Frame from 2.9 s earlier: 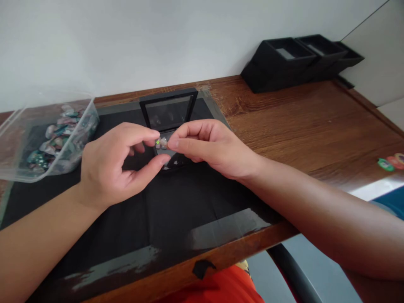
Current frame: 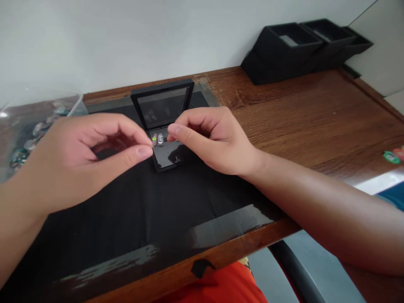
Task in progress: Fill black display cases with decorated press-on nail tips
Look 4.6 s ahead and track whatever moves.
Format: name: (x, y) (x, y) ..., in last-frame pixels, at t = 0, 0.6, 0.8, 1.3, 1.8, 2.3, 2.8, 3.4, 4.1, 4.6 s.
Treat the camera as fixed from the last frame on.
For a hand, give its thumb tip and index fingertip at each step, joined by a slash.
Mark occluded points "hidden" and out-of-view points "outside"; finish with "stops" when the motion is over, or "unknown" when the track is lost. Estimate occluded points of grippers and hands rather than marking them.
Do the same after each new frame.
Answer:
brown glitter nail tip: (154, 146) (158, 135) (162, 141) (162, 137) (167, 134) (167, 130) (164, 143) (161, 142) (159, 147) hidden
left hand: (151, 148)/(148, 150) (162, 134)/(156, 143) (173, 141)/(157, 157) (165, 129)/(156, 146) (145, 119)/(145, 133) (158, 141)/(154, 130) (165, 151)/(167, 152) (158, 148)/(166, 154) (157, 150)/(165, 156) (154, 151)/(160, 165)
right hand: (157, 128)/(176, 146) (167, 145)/(159, 128) (166, 144)/(158, 133) (164, 140)/(155, 130) (168, 138)/(164, 133) (168, 136)/(161, 127) (169, 144)/(153, 138) (167, 148)/(158, 135) (166, 148)/(158, 152) (165, 153)/(157, 157)

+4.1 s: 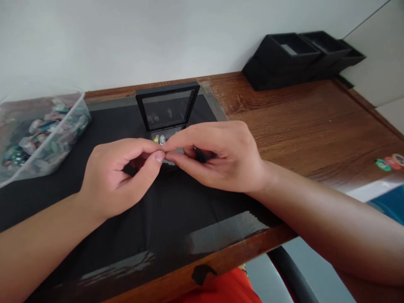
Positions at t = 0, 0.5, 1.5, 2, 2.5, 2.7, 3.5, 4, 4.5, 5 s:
brown glitter nail tip: (162, 149) hidden hidden hidden (162, 150) (162, 151) (173, 131) (168, 139) stops
left hand: (159, 152)/(167, 159) (157, 153)/(162, 168) (160, 149)/(163, 162) (159, 149)/(163, 162) (158, 151)/(164, 163) (157, 153)/(162, 165) (154, 157)/(147, 164) (153, 157)/(152, 163) (150, 146)/(147, 144) (152, 146)/(147, 143)
right hand: (169, 151)/(161, 154) (167, 155)/(160, 160) (171, 151)/(159, 155) (171, 151)/(161, 156) (170, 153)/(158, 148) (170, 153)/(157, 148) (177, 134)/(171, 129) (172, 139)/(170, 132) (181, 146)/(177, 141) (177, 141)/(178, 136)

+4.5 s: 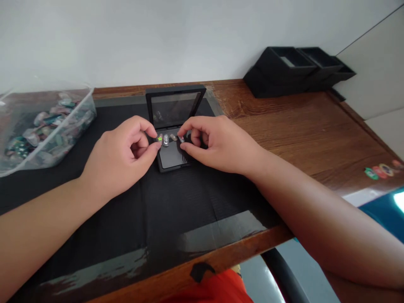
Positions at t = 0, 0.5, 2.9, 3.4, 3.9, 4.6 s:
dark teal nail tip: hidden hidden hidden hidden (144, 179) (165, 164)
right hand: (184, 145)/(180, 140) (180, 141)/(181, 136) (185, 100)/(182, 140) (178, 108)/(184, 145) (169, 122)/(183, 147) (163, 171)/(168, 167)

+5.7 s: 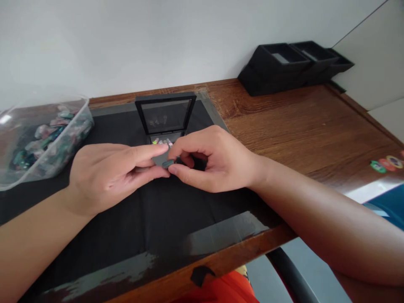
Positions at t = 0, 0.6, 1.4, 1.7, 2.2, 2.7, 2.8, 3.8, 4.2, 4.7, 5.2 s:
dark teal nail tip: (168, 163) (164, 160) (162, 156) (166, 155) (172, 154) (177, 153) (177, 147) (183, 147) (184, 144) (184, 141) (182, 140)
gray-green nail tip: hidden hidden (156, 148) (153, 140) (151, 138) (151, 137) (154, 140) (155, 141) (152, 140) stops
left hand: (160, 163)/(165, 152) (165, 162)/(168, 153) (153, 146)/(153, 146) (145, 140)/(146, 137) (147, 137)/(146, 135) (149, 136)/(146, 138) (151, 138)/(148, 139) stops
right hand: (171, 167)/(170, 169) (166, 164)/(171, 169) (167, 148)/(171, 152) (171, 161)/(160, 161) (166, 158)/(165, 161) (178, 152)/(182, 152) (179, 148)/(182, 150) (185, 148)/(184, 152) (185, 147)/(178, 141) (183, 147)/(190, 144) (188, 147)/(187, 147)

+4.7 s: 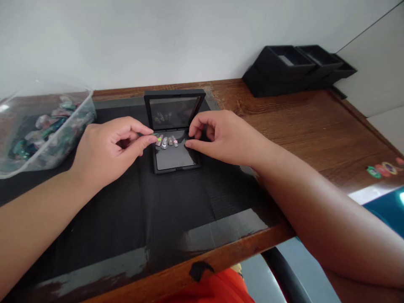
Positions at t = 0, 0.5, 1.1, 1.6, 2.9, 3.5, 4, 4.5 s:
right hand: (187, 144)/(193, 141) (191, 144)/(190, 144) (191, 140)/(186, 140) (184, 146)/(189, 146) (185, 147)/(192, 148) (184, 147)/(191, 148) (186, 145)/(188, 143) (184, 143)/(173, 141)

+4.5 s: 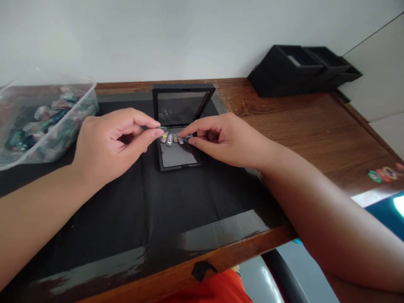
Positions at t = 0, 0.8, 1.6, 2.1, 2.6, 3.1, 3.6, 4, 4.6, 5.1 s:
dark teal nail tip: (187, 137) (185, 137) (180, 135) (174, 140) hidden hidden hidden (177, 139) hidden hidden
left hand: (161, 128)/(157, 129) (161, 129)/(157, 132) stops
right hand: (189, 140)/(177, 139) (189, 141)/(185, 136) (184, 140)/(179, 133) (177, 143)/(172, 139) (181, 140)/(176, 141) (174, 148)/(165, 145) (176, 145)/(172, 145) (177, 140)/(171, 137) (173, 148)/(170, 146) (182, 137)/(182, 138)

